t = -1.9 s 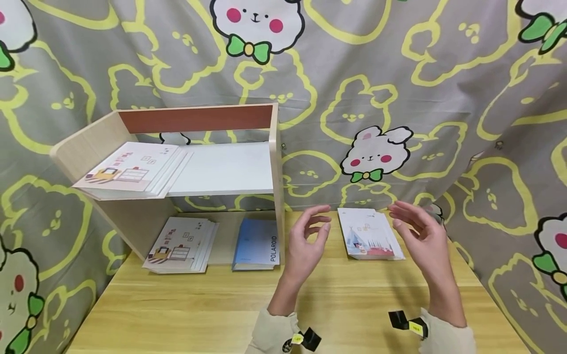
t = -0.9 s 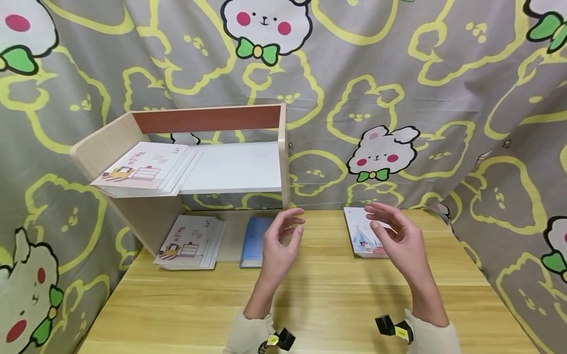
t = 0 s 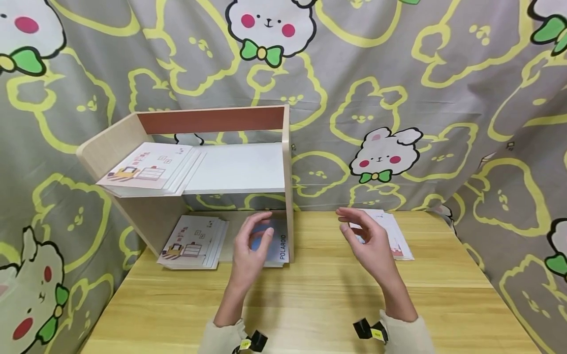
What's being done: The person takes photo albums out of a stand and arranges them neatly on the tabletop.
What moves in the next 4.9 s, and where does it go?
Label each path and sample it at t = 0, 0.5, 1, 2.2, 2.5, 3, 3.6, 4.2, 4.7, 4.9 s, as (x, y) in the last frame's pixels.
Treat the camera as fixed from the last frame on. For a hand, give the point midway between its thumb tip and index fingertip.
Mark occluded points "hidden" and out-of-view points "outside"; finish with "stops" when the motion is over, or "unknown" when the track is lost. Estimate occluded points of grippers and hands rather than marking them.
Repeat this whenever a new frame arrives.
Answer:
left hand: (272, 223) (260, 224) (242, 221) (196, 223) (184, 224) (171, 224) (153, 224) (134, 215) (119, 207) (113, 203)
right hand: (342, 219) (323, 220) (307, 219) (275, 223) (261, 225) (249, 224) (235, 225) (216, 219) (205, 213) (201, 210)

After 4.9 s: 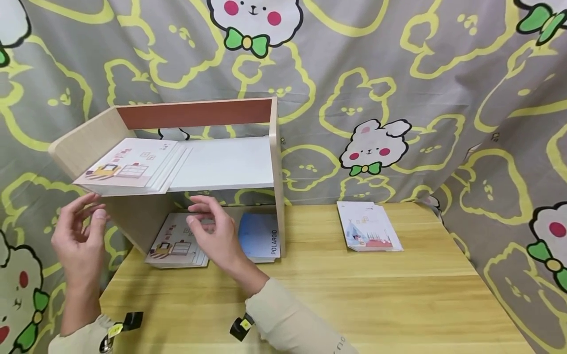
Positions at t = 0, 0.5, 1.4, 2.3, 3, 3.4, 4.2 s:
white photo album with a room illustration: (134, 164) (134, 164) (133, 165) (136, 165) (137, 166) (134, 166) (123, 156)
left hand: (92, 203) (78, 193) (78, 179) (91, 178) (90, 180) (86, 181) (75, 186)
right hand: (186, 209) (174, 203) (158, 188) (154, 183) (156, 186) (156, 188) (160, 186)

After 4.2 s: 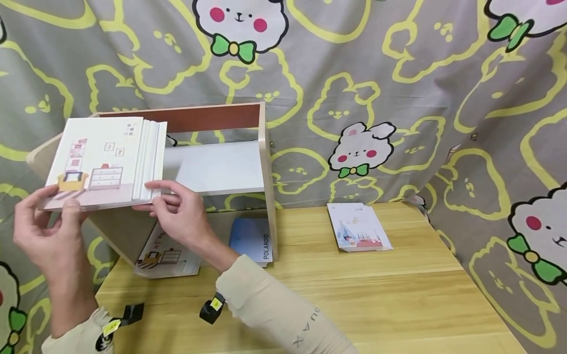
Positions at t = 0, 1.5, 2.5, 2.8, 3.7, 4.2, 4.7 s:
white photo album with a room illustration: (108, 163) (110, 174) (118, 181) (128, 186) (151, 191) (161, 192) (168, 192)
left hand: (57, 196) (76, 214) (87, 223) (94, 228) (120, 231) (129, 231) (136, 231)
right hand: (148, 193) (163, 196) (174, 202) (183, 207) (206, 215) (214, 215) (221, 215)

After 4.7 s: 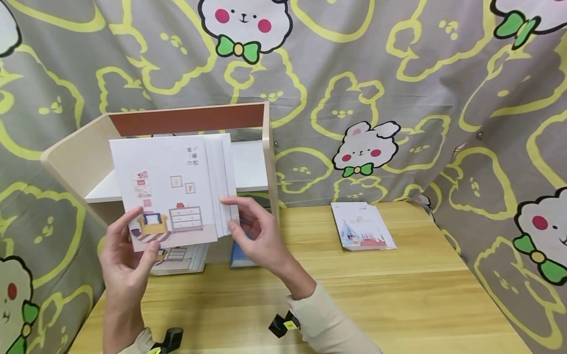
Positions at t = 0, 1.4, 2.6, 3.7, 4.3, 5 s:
white photo album with a room illustration: (175, 190) (207, 191) (238, 193) (267, 193) (281, 191) (297, 187)
left hand: (144, 228) (176, 229) (207, 228) (235, 225) (250, 223) (267, 218)
right hand: (225, 213) (254, 216) (280, 219) (306, 218) (320, 215) (336, 212)

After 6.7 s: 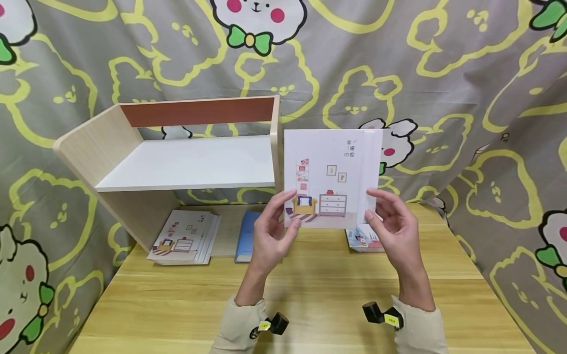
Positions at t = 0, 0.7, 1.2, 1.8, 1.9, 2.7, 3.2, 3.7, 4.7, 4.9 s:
white photo album with a room illustration: (331, 178) (330, 179) (330, 180) (330, 181) (330, 180) (329, 183) (330, 185) (328, 190) (326, 198) (325, 200)
right hand: (370, 205) (369, 204) (369, 204) (368, 203) (368, 203) (364, 203) (364, 204) (361, 207) (357, 212) (356, 213)

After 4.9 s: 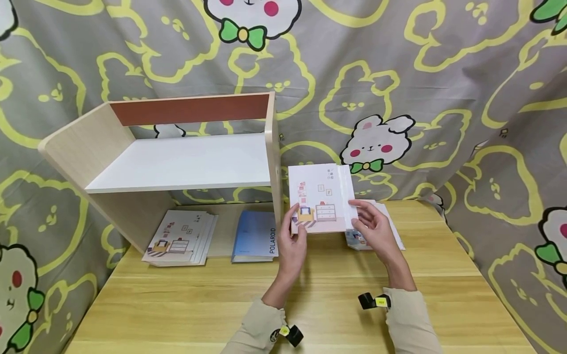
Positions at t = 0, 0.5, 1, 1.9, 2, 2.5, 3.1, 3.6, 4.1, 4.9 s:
white photo album with a room illustration: (322, 199) (321, 204) (322, 207) (322, 213) (322, 213) (320, 217) (318, 218) (317, 221) stops
left hand: (301, 216) (300, 220) (302, 223) (301, 227) (301, 228) (300, 231) (302, 235) stops
right hand: (353, 212) (352, 214) (352, 217) (349, 220) (349, 220) (347, 223) (344, 225) (342, 228) (342, 229) (342, 235)

